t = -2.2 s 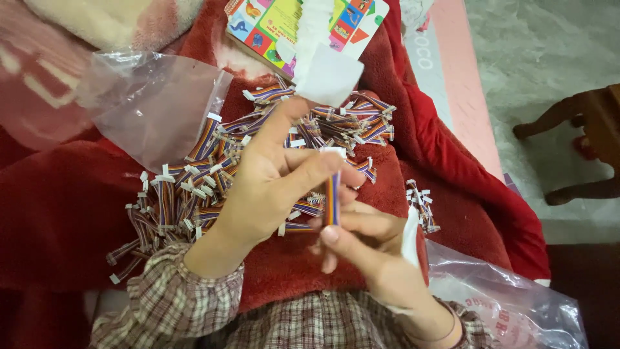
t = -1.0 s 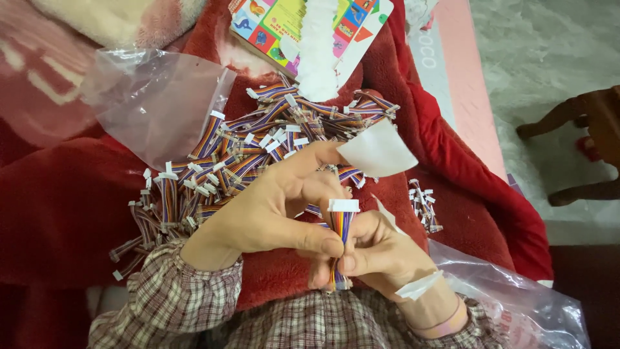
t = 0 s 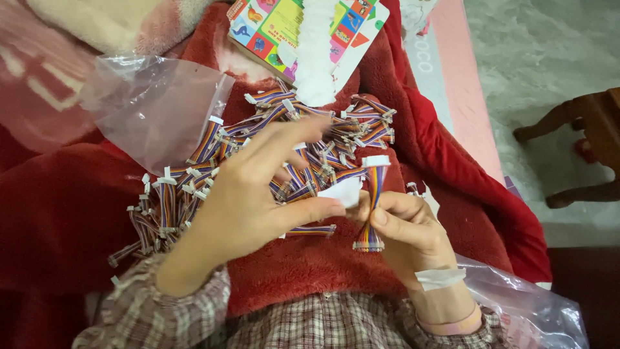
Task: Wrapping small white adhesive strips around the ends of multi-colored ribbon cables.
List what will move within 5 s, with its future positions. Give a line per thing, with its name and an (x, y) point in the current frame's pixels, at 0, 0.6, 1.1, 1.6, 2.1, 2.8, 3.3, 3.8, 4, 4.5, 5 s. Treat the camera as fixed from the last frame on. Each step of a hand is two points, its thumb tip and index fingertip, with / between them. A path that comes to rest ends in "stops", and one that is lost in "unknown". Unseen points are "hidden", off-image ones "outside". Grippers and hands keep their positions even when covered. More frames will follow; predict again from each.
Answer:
rainbow ribbon cable with white connectors: (373, 204) (356, 204) (357, 205) (363, 200) (356, 211) (338, 229) (335, 234) (327, 226) (322, 225) (318, 227) (343, 239)
white adhesive strip: (342, 192) (343, 212) (341, 212) (346, 203) (357, 212) (338, 228) (334, 234) (325, 226) (319, 224) (313, 226) (338, 239)
white adhesive strip: (430, 202) (438, 222) (445, 247) (456, 258) (473, 261) (446, 242) (447, 224) (426, 273) (419, 278) (406, 281) (445, 244)
white adhesive strip: (441, 278) (412, 294) (408, 313) (416, 328) (417, 319) (421, 312) (437, 302) (408, 311) (398, 309) (392, 308) (423, 311)
left hand: (335, 211)/(319, 129) (354, 216)/(338, 215) (352, 211)/(338, 209) (362, 214)/(345, 209) (319, 195)/(323, 172) (316, 239)/(332, 235) (317, 256)/(320, 241) (313, 235)/(313, 229) (315, 240)/(315, 228) (309, 232)/(309, 228) (329, 244)/(337, 233)
right hand: (375, 217)/(366, 212) (354, 218)/(342, 209) (353, 227)/(342, 213) (361, 241)/(352, 217) (364, 232)/(369, 221) (345, 240)/(360, 231) (352, 241)/(347, 238) (338, 240)/(335, 224) (342, 237)/(330, 223) (336, 236)/(327, 223) (347, 251)/(348, 246)

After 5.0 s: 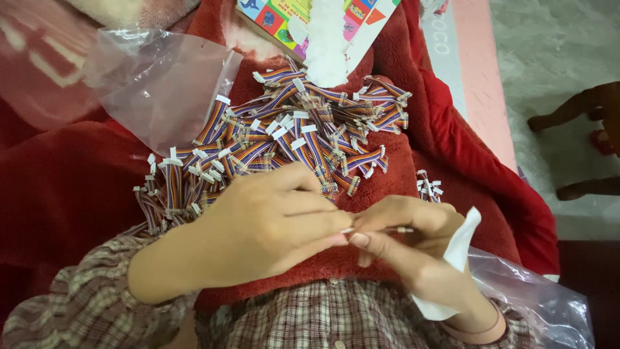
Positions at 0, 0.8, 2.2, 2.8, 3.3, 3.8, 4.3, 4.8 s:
rainbow ribbon cable with white connectors: (353, 231) (356, 241) (442, 212) hidden hidden hidden hidden hidden
rainbow ribbon cable with white connectors: hidden hidden (345, 217) (379, 191) (349, 212) (352, 219) (349, 221) (339, 223)
white adhesive strip: (348, 231) (358, 241) hidden hidden hidden hidden hidden hidden
white adhesive strip: (462, 239) (462, 267) (489, 214) (453, 213) (429, 221) (431, 222) (426, 211) (414, 228)
white adhesive strip: (435, 308) (440, 319) (471, 246) (440, 275) (428, 293) (431, 301) (434, 289) (412, 299)
left hand: (338, 236)/(348, 225) (342, 237)/(341, 240) (340, 220)/(337, 208) (351, 207)/(359, 209) (354, 195)/(374, 174) (352, 232)/(371, 217) (350, 243)/(352, 231) (390, 244)/(409, 229)
right hand: (356, 243)/(357, 238) (359, 254)/(349, 232) (451, 210)/(449, 207) (386, 207)/(369, 189) (357, 222)/(335, 220) (357, 235)/(335, 243) (354, 240)/(338, 237) (348, 237)/(339, 222)

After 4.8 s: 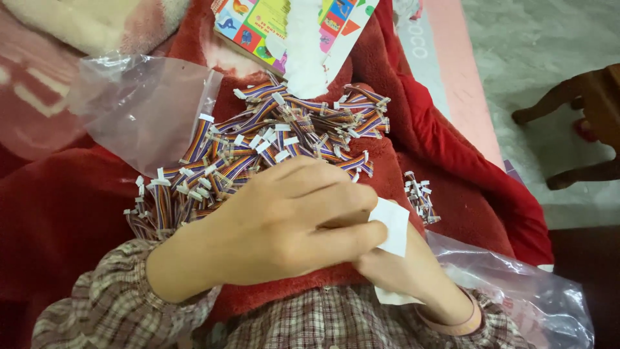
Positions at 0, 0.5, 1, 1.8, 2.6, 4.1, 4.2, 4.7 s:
rainbow ribbon cable with white connectors: (320, 226) (313, 229) (409, 215) (357, 195) (355, 194) (336, 234) (336, 232) (342, 221)
white adhesive strip: (389, 226) (369, 169) (349, 161) (347, 202) (346, 200) (332, 236) (331, 233) (342, 221)
white adhesive strip: (397, 296) (399, 293) (449, 277) (408, 291) (417, 322) (435, 304) (434, 298) (421, 305)
left hand: (362, 242)/(376, 226) (334, 170)/(338, 167) (347, 239)/(338, 150) (356, 211)/(340, 208) (349, 196)/(337, 205) (324, 254)/(321, 248) (322, 248)/(320, 243) (329, 219)/(336, 212)
right hand: (332, 240)/(323, 225) (327, 243)/(321, 243) (408, 238)/(396, 237) (357, 213)/(349, 198) (358, 229)/(349, 209) (350, 241)/(346, 240) (353, 240)/(348, 234) (355, 233)/(350, 222)

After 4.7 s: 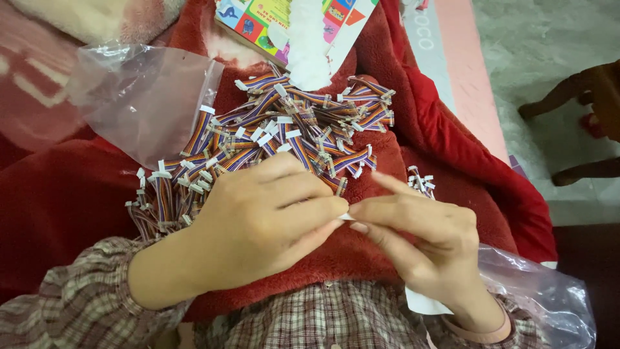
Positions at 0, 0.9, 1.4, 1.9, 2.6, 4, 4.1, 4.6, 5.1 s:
rainbow ribbon cable with white connectors: (346, 217) (357, 229) (359, 240) (355, 231) (367, 222) (344, 212) (346, 209) (347, 192) (428, 198)
white adhesive strip: (346, 217) (353, 232) (357, 240) (355, 231) (367, 221) (344, 213) (346, 209) (347, 193) hidden
white adhesive strip: (426, 303) (440, 290) (433, 325) (397, 313) (428, 320) (406, 315) (407, 313) (420, 296) (443, 228)
left hand: (332, 215)/(340, 209) (340, 235)/(347, 226) (334, 229)/(353, 226) (340, 245)/(343, 187) (344, 204)/(364, 159) (353, 196)/(331, 180) (358, 187)/(333, 176) (356, 166)/(348, 158) (334, 205)/(322, 194)
right hand: (358, 230)/(354, 218) (359, 239)/(352, 211) (362, 253)/(365, 236) (366, 245)/(371, 246) (366, 271)/(348, 207) (342, 229)/(318, 234) (340, 227)/(315, 231) (353, 212)/(327, 211) (428, 193)/(436, 191)

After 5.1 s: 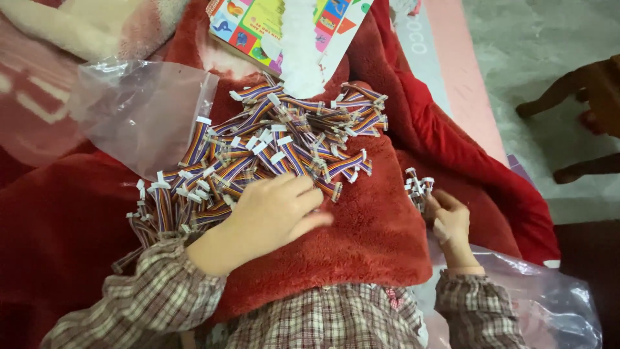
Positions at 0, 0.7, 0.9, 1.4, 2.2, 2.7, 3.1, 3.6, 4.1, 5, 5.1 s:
rainbow ribbon cable with white connectors: hidden (358, 174) (335, 189) (327, 233) (340, 194) (347, 174) (347, 181) (343, 183) (346, 182) (322, 222) (325, 227)
white adhesive strip: (441, 230) (399, 261) (395, 284) (419, 278) (392, 235) (345, 209) (334, 192) (331, 196) (335, 188) (318, 221) (324, 227)
left hand: (326, 211)/(314, 200) (339, 190)/(322, 220) (325, 179)/(333, 147) (319, 244)/(331, 230) (386, 242)/(387, 221) (341, 210)/(336, 200) (342, 191)/(325, 182) (339, 194)/(320, 188) (339, 191)/(323, 186) (310, 236)/(322, 231) (313, 238)/(325, 230)
right hand: (424, 195)/(432, 193) (360, 174)/(344, 171) (340, 200)/(325, 203) (336, 244)/(320, 249) (329, 174)/(318, 174) (353, 185)/(340, 175) (352, 200)/(343, 179) (350, 206)/(342, 183) (351, 208)/(346, 192) (344, 239)/(341, 235) (339, 241)/(346, 239)

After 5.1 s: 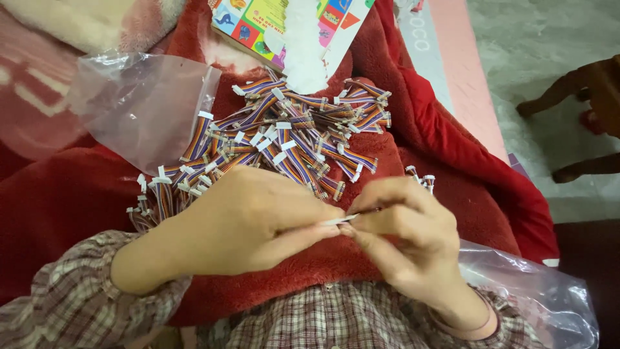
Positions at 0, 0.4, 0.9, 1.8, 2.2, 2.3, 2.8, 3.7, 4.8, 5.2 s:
rainbow ribbon cable with white connectors: (335, 221) (327, 231) (322, 222) (330, 234) (327, 230) (325, 233) (323, 244) hidden hidden hidden
white adhesive strip: (334, 221) (321, 232) (321, 222) (329, 234) (327, 230) (325, 233) (323, 244) hidden hidden hidden
white adhesive strip: (273, 39) (273, 39) (273, 39) (273, 39) (273, 39) (273, 39) (273, 39) (279, 48) (339, 165) (319, 157)
left hand: (324, 232)/(336, 223) (319, 252)/(315, 244) (315, 224)/(311, 225) (325, 227)/(324, 220) (324, 229)/(311, 242) (324, 236)/(307, 245) (331, 241)/(305, 231) (279, 44)/(275, 44) (312, 171)/(307, 164) (319, 162)/(310, 151)
right hand: (348, 236)/(356, 233) (341, 240)/(339, 235) (345, 236)/(336, 221) (351, 240)/(342, 235) (358, 247)/(344, 222) (354, 250)/(353, 242) (355, 258)/(337, 238) (414, 130)/(418, 123) (357, 161)/(343, 161) (342, 176)/(334, 166)

